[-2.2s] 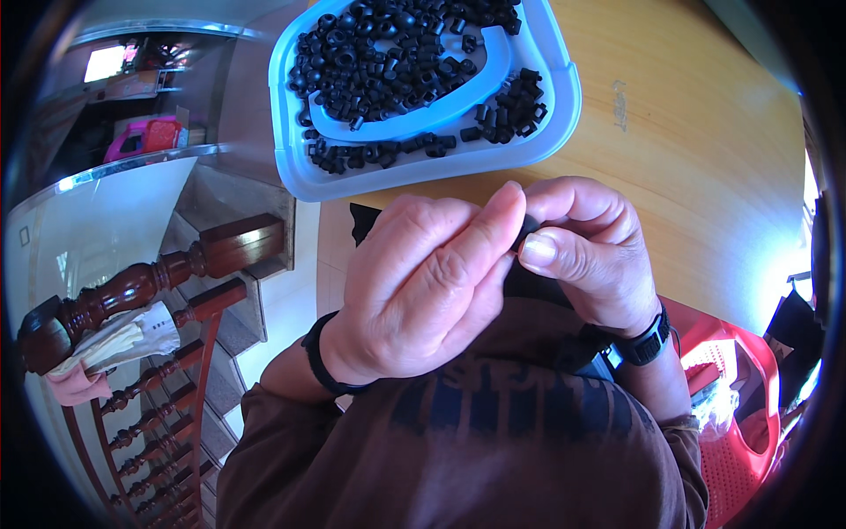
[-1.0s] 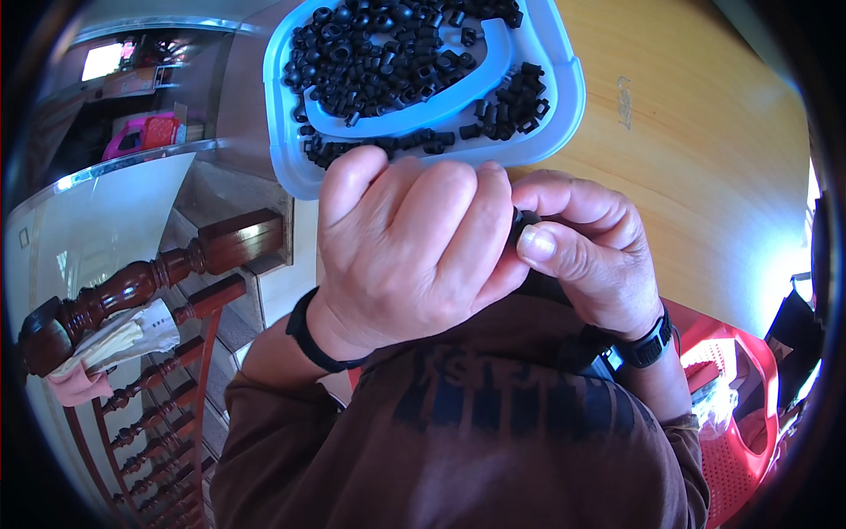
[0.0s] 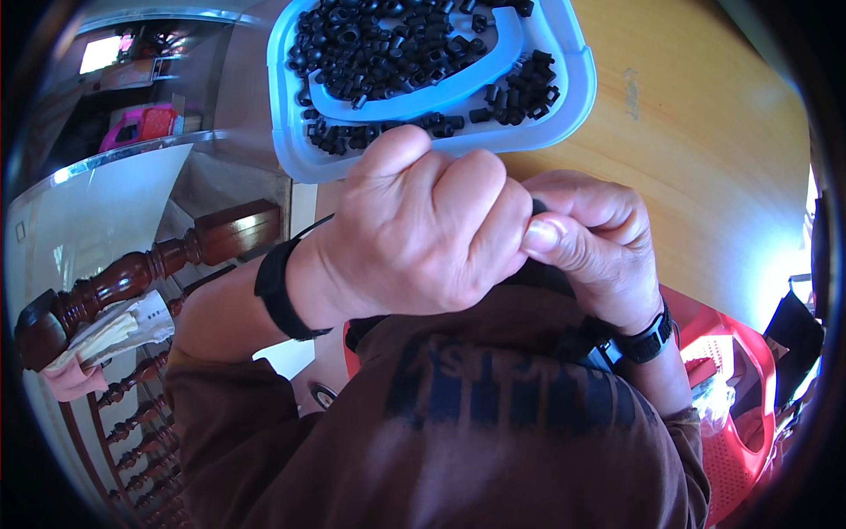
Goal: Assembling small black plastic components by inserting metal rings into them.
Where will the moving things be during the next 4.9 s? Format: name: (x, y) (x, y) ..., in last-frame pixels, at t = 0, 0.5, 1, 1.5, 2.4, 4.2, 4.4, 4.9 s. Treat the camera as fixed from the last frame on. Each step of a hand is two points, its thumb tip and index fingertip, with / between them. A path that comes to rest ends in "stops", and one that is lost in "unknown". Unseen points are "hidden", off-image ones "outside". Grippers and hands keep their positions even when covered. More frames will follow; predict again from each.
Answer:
left hand: (508, 210)/(471, 202) (549, 222)/(488, 206) (547, 217)/(489, 188) unknown
right hand: (524, 234)/(510, 227) (579, 171)/(524, 224) (578, 159)/(515, 215) (561, 166)/(486, 216) (542, 185)/(479, 220) (530, 208)/(477, 237) (545, 201)/(491, 238) (546, 214)/(494, 242)

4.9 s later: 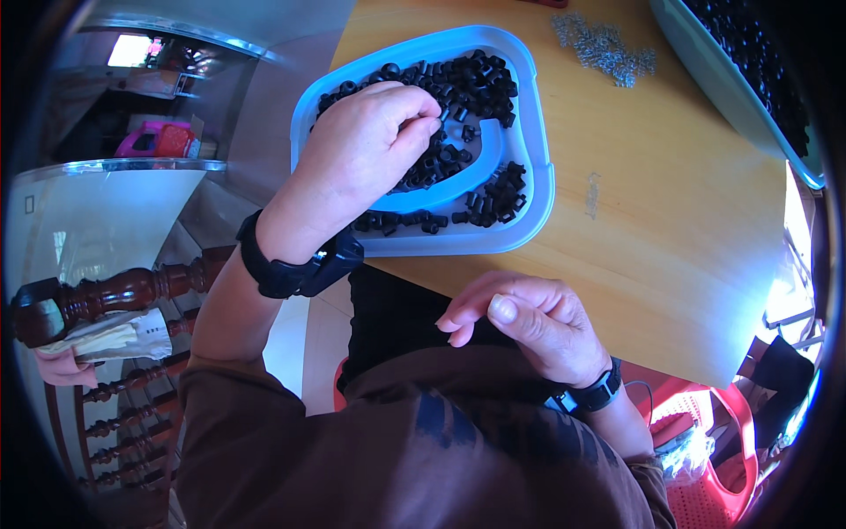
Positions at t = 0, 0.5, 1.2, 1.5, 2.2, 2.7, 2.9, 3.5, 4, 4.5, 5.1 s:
round black plastic shell: hidden hidden hidden hidden (402, 103) (455, 218) (474, 264) (490, 299) (499, 289) (500, 286) (491, 287)
left hand: (426, 123)/(425, 110) (441, 123)/(427, 112) (398, 166)/(399, 153) (363, 153)/(364, 140) (398, 108)/(392, 95) (433, 233)/(444, 204) (458, 289)/(474, 250) (469, 302)/(497, 270) (471, 288)/(499, 264) (471, 285)/(483, 262) (468, 173)/(484, 159)
right hand: (499, 305)/(459, 322) (502, 301)/(460, 317) (515, 297)/(470, 317) (518, 295)/(475, 319) (527, 299)/(480, 317) (524, 288)/(481, 298) (522, 286)/(488, 270) (510, 303)/(490, 274) (514, 286)/(478, 266) (526, 284)/(477, 271) (504, 300)/(474, 265)

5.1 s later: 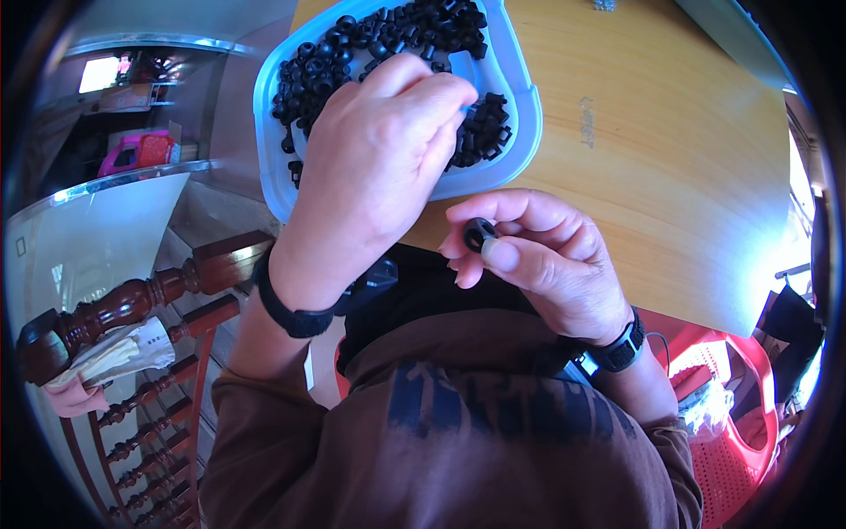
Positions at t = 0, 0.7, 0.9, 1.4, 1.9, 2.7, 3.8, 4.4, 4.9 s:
round black plastic shell: (480, 235) (487, 218) (497, 211) (501, 228) (487, 253) (487, 247) (491, 240) stops
small metal spring: hidden (471, 116) (468, 191) (491, 227) (486, 235) (480, 245) (486, 234) (484, 233) hidden
small black plastic insert: hidden hidden hidden hidden hidden hidden (454, 221) (461, 222) (474, 230)
left hand: (441, 114)/(456, 97) (448, 117)/(471, 99) (440, 177)/(467, 154) (476, 236)/(505, 192) (461, 266)/(476, 208) (416, 162)/(435, 142) (445, 234)/(469, 199) (451, 232)/(461, 192) (464, 242)/(475, 203)
right hand: (497, 249)/(457, 211) (498, 238)/(471, 186) (517, 220)/(481, 185) (523, 223)/(483, 199) (501, 271)/(472, 224) (501, 260)/(469, 232) (506, 251)/(471, 231) stops

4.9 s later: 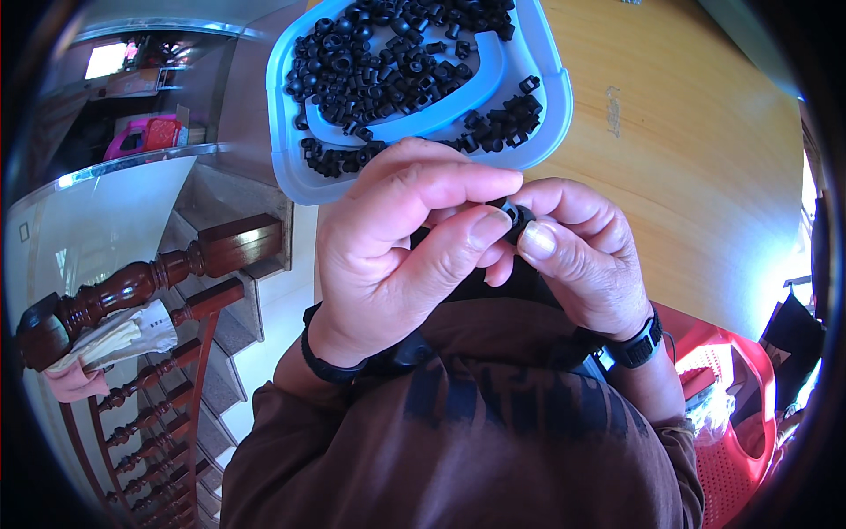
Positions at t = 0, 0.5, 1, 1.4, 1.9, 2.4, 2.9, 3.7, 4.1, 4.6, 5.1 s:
round black plastic shell: (520, 222) (521, 228) (521, 235) (525, 225) (517, 221) (513, 220) (509, 228) (502, 225) (506, 227) (506, 234) (510, 246)
small black plastic insert: (505, 210) (515, 226) (515, 239) (513, 228) hidden hidden hidden (492, 223) hidden hidden hidden
left hand: (496, 223)/(506, 183) (485, 228)/(516, 179) (491, 246)/(521, 190) (499, 235)/(511, 172) (478, 226)/(504, 170) (492, 232)/(501, 173) (487, 234)/(500, 180) (492, 221)/(472, 173) (497, 234)/(471, 191) (495, 235)/(478, 187) (508, 247)/(480, 194)
right hand: (537, 232)/(495, 212) (536, 235)/(494, 215) (540, 237)/(507, 215) (554, 221)/(508, 205) (542, 225)/(489, 208) (543, 215)/(506, 178) (533, 229)/(497, 195) (534, 221)/(490, 217) (529, 223)/(490, 239) (541, 216)/(491, 233) (535, 219)/(488, 237)

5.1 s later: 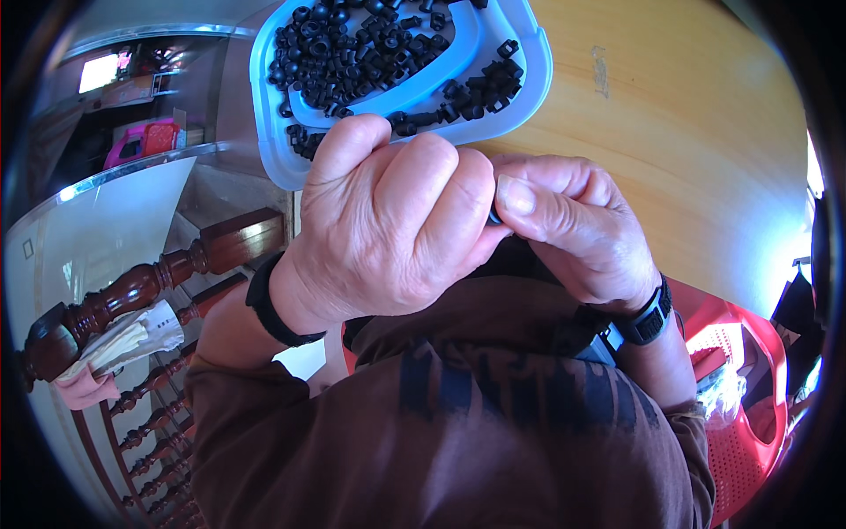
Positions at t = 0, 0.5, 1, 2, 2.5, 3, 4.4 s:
round black plastic shell: (494, 214) (501, 189) (479, 197) (422, 137) hidden hidden hidden
left hand: (494, 216)/(461, 162) (511, 198)/(482, 148) (492, 211)/(480, 154) (379, 110)/(412, 112) unknown
right hand: (518, 183)/(470, 206) (553, 139)/(486, 187) (513, 189)/(463, 209) (501, 183)/(463, 214) (487, 204)/(450, 227) (508, 184)/(479, 102) (516, 184)/(466, 150)

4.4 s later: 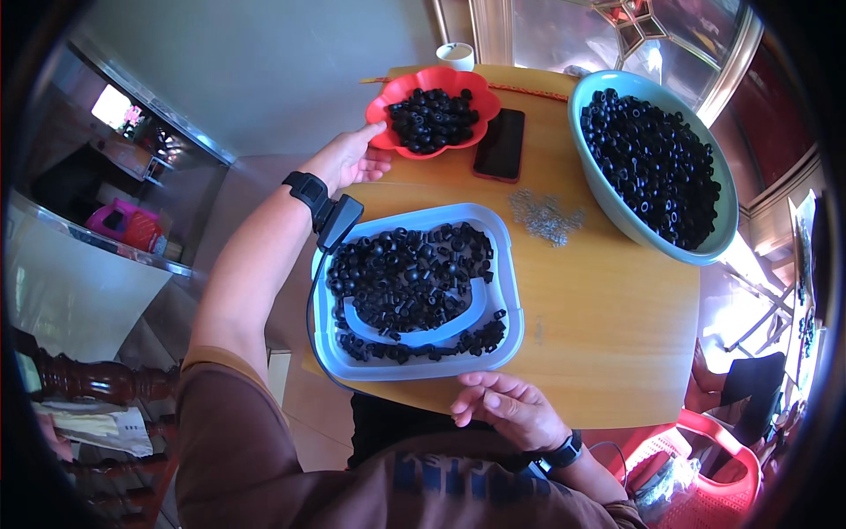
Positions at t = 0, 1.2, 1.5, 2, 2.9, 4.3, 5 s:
red scalloped bowl: (432, 116) (416, 127) (399, 142) stops
left hand: (384, 127)/(383, 141) (373, 146)/(379, 159) (319, 204)/(328, 206) (328, 379)/(334, 378) (374, 370)/(382, 370) (380, 372)/(388, 371) (357, 372)/(361, 361)
right hand: (494, 396)/(465, 376) (491, 401)/(462, 386) (500, 397)/(471, 376) (550, 363)/(521, 360) (564, 351)/(568, 371) (543, 362)/(538, 388) (491, 403)/(466, 408)

